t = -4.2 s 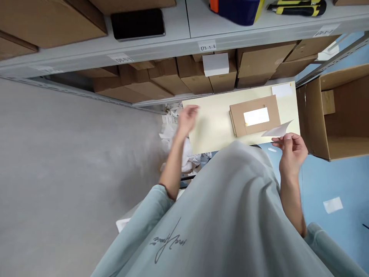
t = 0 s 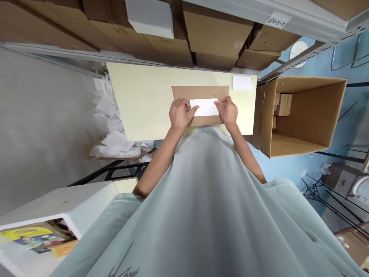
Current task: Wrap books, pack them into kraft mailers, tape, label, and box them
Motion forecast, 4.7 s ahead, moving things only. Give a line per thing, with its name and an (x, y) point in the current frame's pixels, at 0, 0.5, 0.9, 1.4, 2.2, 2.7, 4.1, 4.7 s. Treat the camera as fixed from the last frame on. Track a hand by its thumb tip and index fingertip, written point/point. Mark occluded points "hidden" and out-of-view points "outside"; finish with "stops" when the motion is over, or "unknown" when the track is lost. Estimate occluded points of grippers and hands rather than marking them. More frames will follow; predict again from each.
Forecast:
kraft cardboard mailer: (202, 105) (202, 105) (202, 105) (202, 105) (227, 128) (222, 133) (270, 126) (271, 125)
left hand: (196, 105)/(189, 108) (210, 116)/(206, 101) (202, 113)/(196, 100) (183, 124)/(167, 117) (210, 126)/(207, 123) (206, 134)/(201, 132) (262, 122)/(263, 117) (264, 131)/(262, 129)
right hand: (216, 101)/(220, 102) (206, 111)/(206, 98) (212, 110)/(208, 99) (226, 124)/(233, 111) (249, 129)/(248, 125) (242, 132)/(241, 128) (264, 133)/(264, 136) (260, 125)/(259, 127)

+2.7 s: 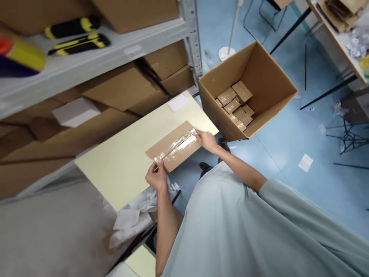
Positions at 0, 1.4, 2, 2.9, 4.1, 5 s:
kraft cardboard mailer: (175, 148) (244, 110) (243, 109) hidden hidden hidden
left hand: (162, 159)/(160, 160) (235, 113)/(233, 108) (237, 118)/(237, 118) (137, 265)/(138, 249) outside outside
right hand: (195, 134)/(195, 132) (245, 119)/(248, 122) (233, 117)/(234, 118) (144, 223)/(152, 210) outside outside

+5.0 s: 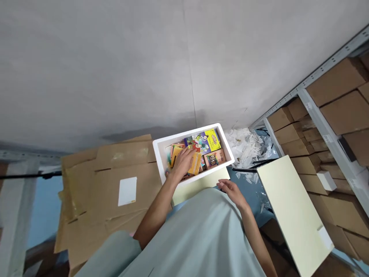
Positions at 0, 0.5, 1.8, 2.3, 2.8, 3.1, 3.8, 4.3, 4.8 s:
orange textbook: (187, 160) (231, 161) (323, 195) (332, 199) (333, 196) (339, 197) (341, 216) (347, 216) (337, 209)
left hand: (191, 158)/(198, 151) (232, 162)/(225, 159) (330, 194)/(316, 190) (331, 201)/(332, 199) (343, 193)/(328, 191) (346, 204)/(338, 200) (355, 218)/(335, 211) (351, 228)/(351, 224) (347, 207)/(328, 200)
right hand: (220, 182)/(217, 182) (240, 181)/(236, 173) (337, 209)/(330, 207) (348, 206)/(333, 204) (351, 207)/(336, 201) (349, 209)/(340, 202) (363, 229)/(346, 218) (357, 226)/(345, 219) (359, 222)/(341, 212)

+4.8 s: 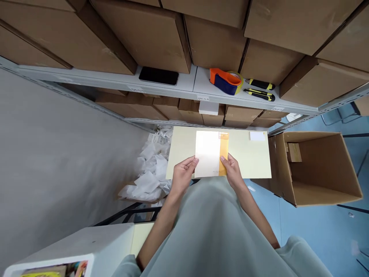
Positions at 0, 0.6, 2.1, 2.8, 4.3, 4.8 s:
orange textbook: (212, 154) (202, 148) (208, 156) (205, 157) (187, 141) (187, 142)
left hand: (200, 158)/(201, 156) (199, 170)/(204, 163) (192, 155)/(193, 152) (190, 156)/(189, 154) (173, 155)/(174, 150) (151, 175)/(151, 173)
right hand: (220, 156)/(215, 152) (198, 160)/(197, 156) (214, 154)/(210, 154) (218, 152)/(217, 148) (183, 139)/(191, 140) (143, 165)/(146, 164)

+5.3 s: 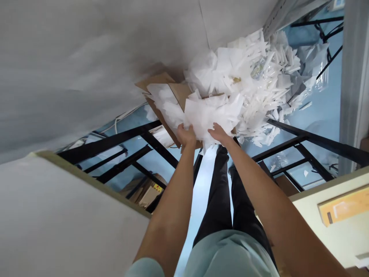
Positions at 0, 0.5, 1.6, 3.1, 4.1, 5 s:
orange textbook: (346, 207) (346, 207) (346, 207) (346, 207) (348, 197) (317, 242)
translucent white wrapping sheet: (205, 119) (210, 139) (324, 251) (315, 236) (332, 250) (332, 250)
left hand: (191, 124)/(184, 123) (213, 141)/(211, 136) (320, 260)/(321, 249) (327, 251)/(329, 233) outside/(354, 203) (322, 252)/(317, 245)

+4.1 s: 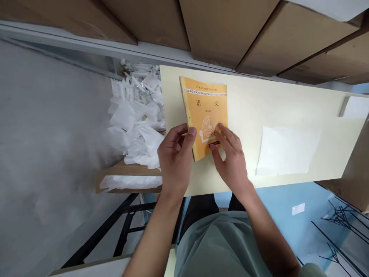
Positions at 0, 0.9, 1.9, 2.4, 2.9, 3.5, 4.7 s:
orange textbook: (206, 117) (296, 145) (299, 144) (292, 142) (292, 141) (295, 146) (199, 99)
translucent white wrapping sheet: (287, 152) (287, 152) (319, 141) (310, 142) (301, 143) (303, 149) (197, 101)
left hand: (195, 127)/(195, 125) (297, 153)/(291, 151) (324, 155)/(321, 155) (315, 151)/(315, 145) (295, 146)/(290, 139) (307, 150)/(295, 147) (181, 117)/(174, 103)
right hand: (218, 144)/(214, 124) (320, 155)/(317, 146) (323, 150)/(314, 146) (314, 149)/(312, 148) (316, 149)/(311, 147) (315, 150)/(310, 148) (203, 116)/(210, 94)

